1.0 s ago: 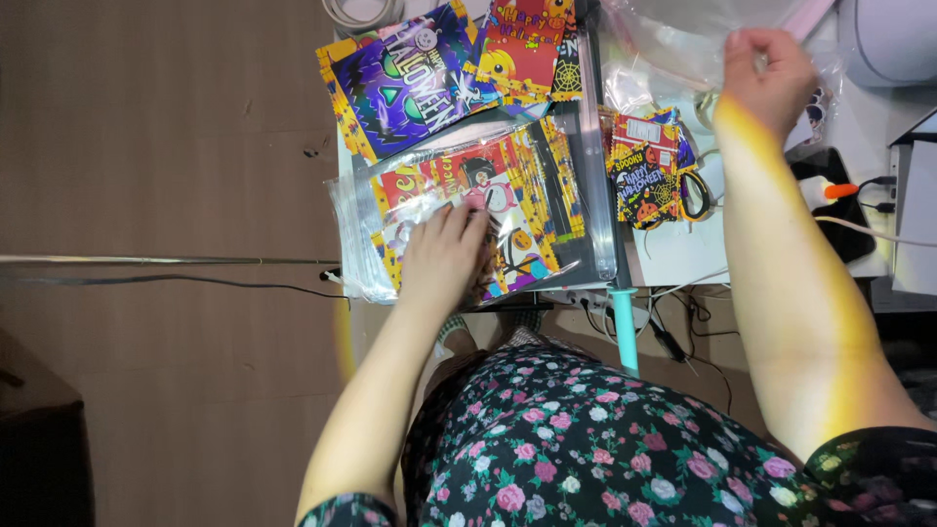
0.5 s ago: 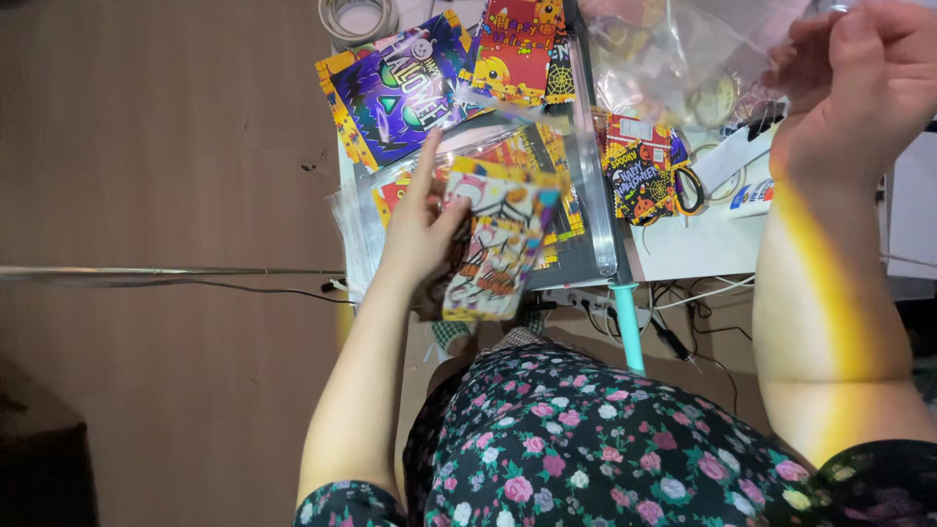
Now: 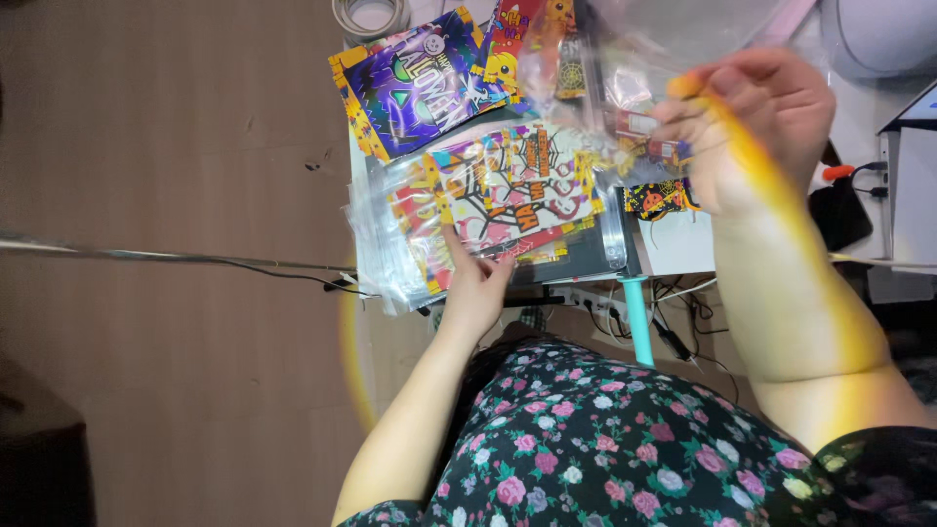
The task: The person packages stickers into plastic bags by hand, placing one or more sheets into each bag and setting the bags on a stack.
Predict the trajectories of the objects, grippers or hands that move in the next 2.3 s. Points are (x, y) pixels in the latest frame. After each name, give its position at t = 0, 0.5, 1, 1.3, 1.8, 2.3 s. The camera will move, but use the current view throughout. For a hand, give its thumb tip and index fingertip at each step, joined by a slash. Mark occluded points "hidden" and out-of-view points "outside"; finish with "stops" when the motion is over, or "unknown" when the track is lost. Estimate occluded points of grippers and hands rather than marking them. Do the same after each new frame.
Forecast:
white spiderweb Halloween sticker pack: (515, 187) (542, 198) stops
clear plastic bag: (612, 91) (497, 228) (493, 243) (477, 255) (466, 242) (498, 250)
left hand: (508, 258)/(442, 227) (475, 307)/(399, 189) (461, 256)/(447, 217) (451, 227)/(454, 207) (537, 239)/(520, 185) (467, 170)/(450, 120)
right hand: (719, 72)/(723, 71) (629, 185)/(619, 182) (607, 193)/(606, 195) (684, 175)/(676, 171) (650, 167)/(651, 160) (568, 133)/(563, 128)

